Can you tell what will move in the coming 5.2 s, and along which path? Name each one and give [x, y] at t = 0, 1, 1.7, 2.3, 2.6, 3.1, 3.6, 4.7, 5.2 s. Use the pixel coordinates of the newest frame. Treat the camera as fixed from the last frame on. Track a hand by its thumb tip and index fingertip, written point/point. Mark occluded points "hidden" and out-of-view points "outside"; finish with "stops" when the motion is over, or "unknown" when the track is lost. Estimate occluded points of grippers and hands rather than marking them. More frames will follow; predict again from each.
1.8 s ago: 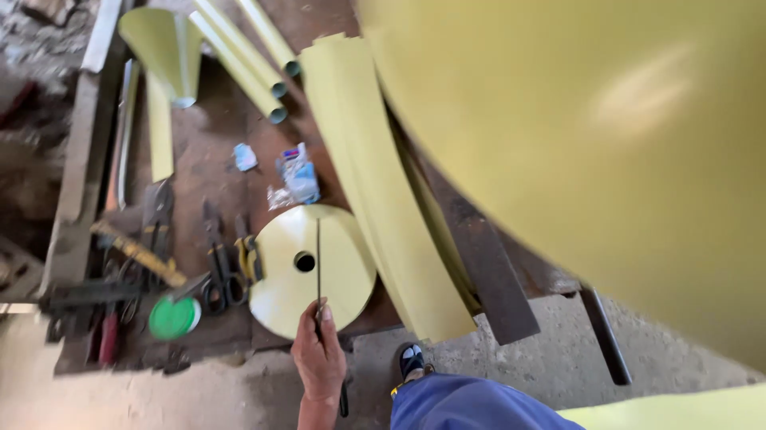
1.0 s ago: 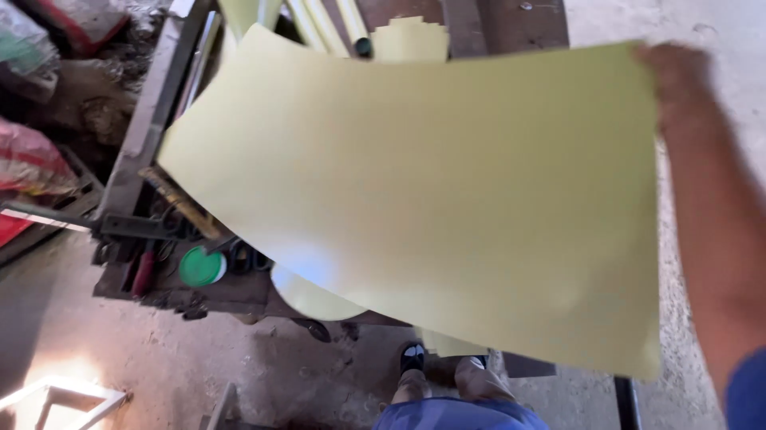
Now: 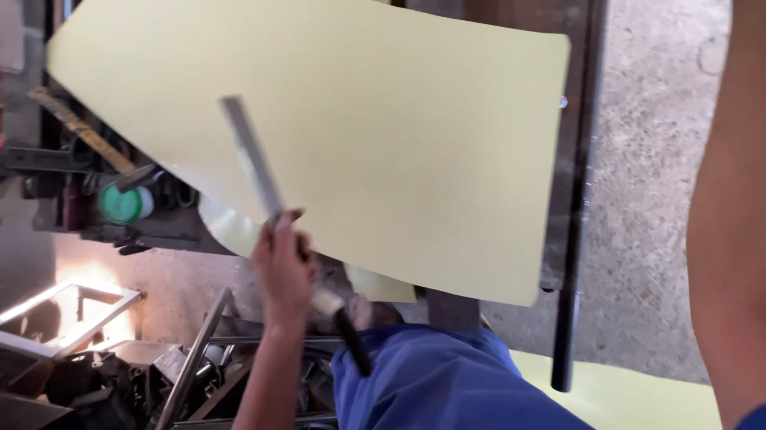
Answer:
large curved metal sheet, yellow with grey back: [323, 125] [323, 125] [311, 151] [195, 172] [173, 203] [191, 214] [213, 183] [234, 149] [234, 144]
flat offset steel bar with black handle: [278, 217] hidden [571, 251] [563, 223] [524, 186] [496, 165] [476, 175] [471, 185] [465, 195]
left hand: [285, 221]/[301, 217] [197, 213]/[180, 221] [137, 170]/[138, 162] [28, 272]/[16, 264] [43, 303]/[35, 285] [120, 312]/[119, 297] [340, 211]/[315, 175] [445, 197]/[438, 105] [442, 191]/[435, 95]

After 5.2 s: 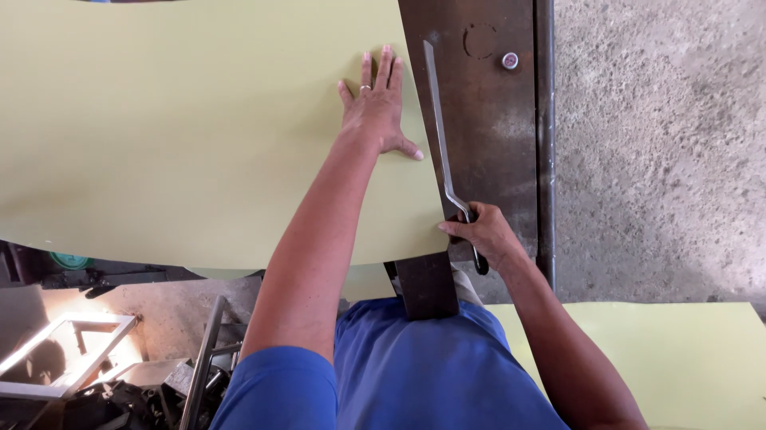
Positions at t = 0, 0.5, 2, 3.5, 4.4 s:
flat offset steel bar with black handle: [445, 167] [452, 170] [474, 194] [500, 184] [518, 68]
left hand: [416, 165]/[397, 57] [414, 165]/[398, 59] [417, 188]/[396, 74] [421, 183]/[389, 86] [401, 156]/[386, 52]
right hand: [441, 229]/[457, 226] [438, 231]/[456, 229] [477, 250]/[485, 258] [498, 231]/[501, 250] [502, 119]/[502, 143]

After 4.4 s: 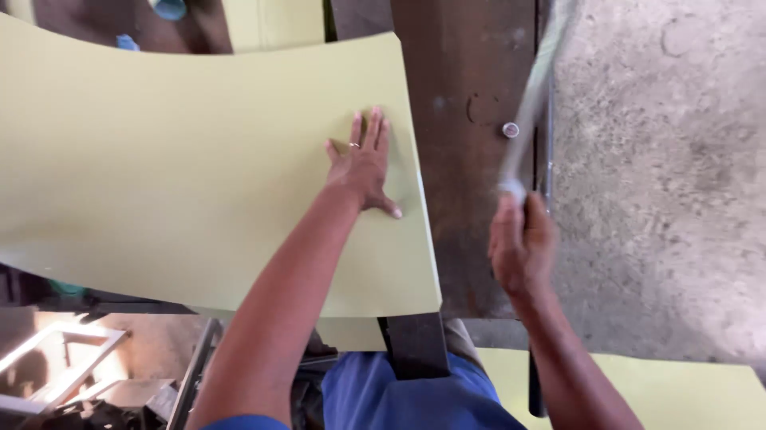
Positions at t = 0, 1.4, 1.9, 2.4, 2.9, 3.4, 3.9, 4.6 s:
large curved metal sheet, yellow with grey back: [162, 173] [162, 173] [162, 173] [162, 173] [162, 173] [162, 173] [162, 173] [199, 177]
flat offset steel bar with black handle: [518, 149] [412, 176] [469, 207] [518, 309] [636, 292] [558, 230] [441, 276] [564, 225]
left hand: [397, 220]/[387, 117] [385, 217]/[372, 114] [378, 215]/[366, 113] [383, 207]/[358, 112] [410, 259]/[374, 163] [411, 263]/[376, 169] [409, 260]/[383, 164] [417, 192]/[411, 117]
right hand: [502, 196]/[500, 218] [442, 180]/[440, 212] [487, 248]/[481, 283] [521, 346]/[516, 369] [602, 334]/[576, 353] [521, 312]/[510, 330] [472, 291]/[473, 304] [570, 265]/[551, 271]

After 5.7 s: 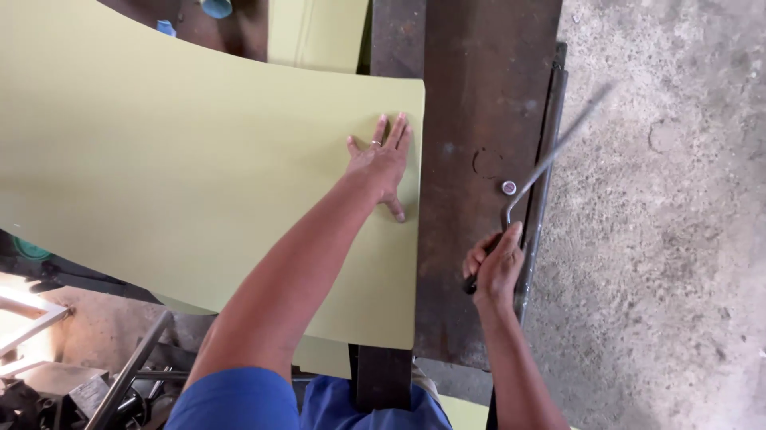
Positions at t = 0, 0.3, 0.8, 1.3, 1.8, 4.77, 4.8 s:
large curved metal sheet, yellow with grey back: [186, 167] [186, 167] [186, 167] [186, 167] [140, 183] outside outside
flat offset steel bar with black handle: [527, 188] [500, 171] [427, 217] [449, 228] [496, 305] stops
left hand: [397, 223]/[410, 125] [395, 220]/[407, 122] [399, 220]/[405, 124] [378, 251]/[363, 210] [247, 291]/[229, 267] outside outside
right hand: [496, 230]/[470, 253] [491, 210]/[466, 243] [455, 234]/[445, 263] [459, 250]/[471, 246] [397, 240]/[407, 245] [307, 184]/[324, 205] [325, 179]/[340, 199]

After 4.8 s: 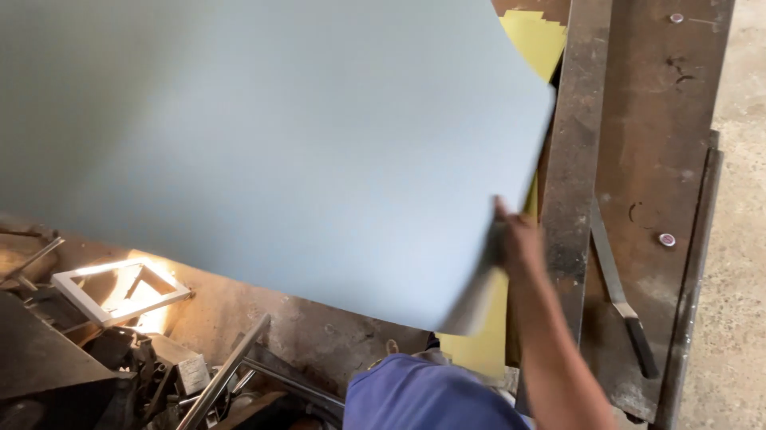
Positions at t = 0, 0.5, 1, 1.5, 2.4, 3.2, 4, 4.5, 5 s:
large curved metal sheet, yellow with grey back: [227, 119] [354, 178] [364, 265] [411, 276] [437, 295] [422, 275] [412, 277] [403, 268] [402, 259]
left hand: [23, 30]/outside [144, 86]/[106, 61] unknown
right hand: [496, 204]/[494, 223] [633, 289]/[642, 317] [581, 298]/[582, 315] [573, 304]/[566, 309] [579, 426]/[580, 427] [579, 407]/[573, 406] [570, 412]/[569, 413] [570, 414]/[570, 415] [575, 416]/[575, 416]

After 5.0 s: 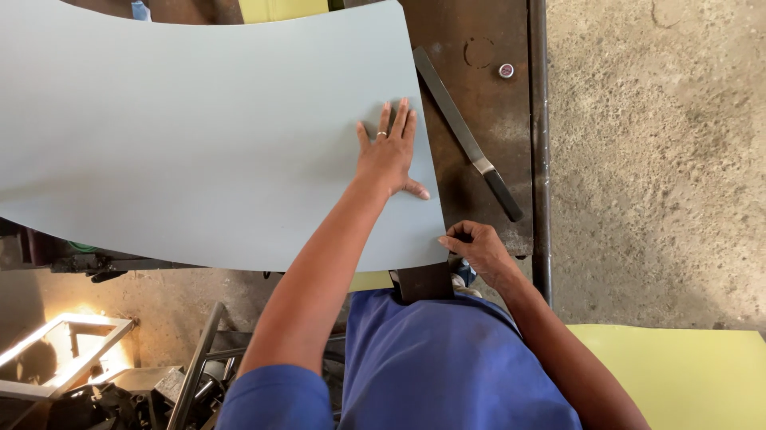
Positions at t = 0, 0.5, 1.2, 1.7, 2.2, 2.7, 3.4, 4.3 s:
large curved metal sheet, yellow with grey back: [180, 143] [189, 127] stops
flat offset steel bar with black handle: [468, 141] [466, 135] [560, 199] [478, 210] [463, 167] [445, 122] [525, 28] [500, 44]
left hand: [422, 205]/[410, 111] [419, 216]/[408, 112] [424, 213]/[396, 115] [422, 214]/[398, 115] [422, 219]/[401, 120] [425, 214]/[406, 119] [425, 144]/[410, 42] [421, 140]/[407, 40]
right hand: [441, 239]/[446, 242] [476, 180]/[494, 172] [513, 286]/[511, 292] [485, 266]/[486, 276] [463, 203]/[468, 222] [442, 176]/[458, 190] [495, 117]/[488, 138] [498, 102]/[488, 133]

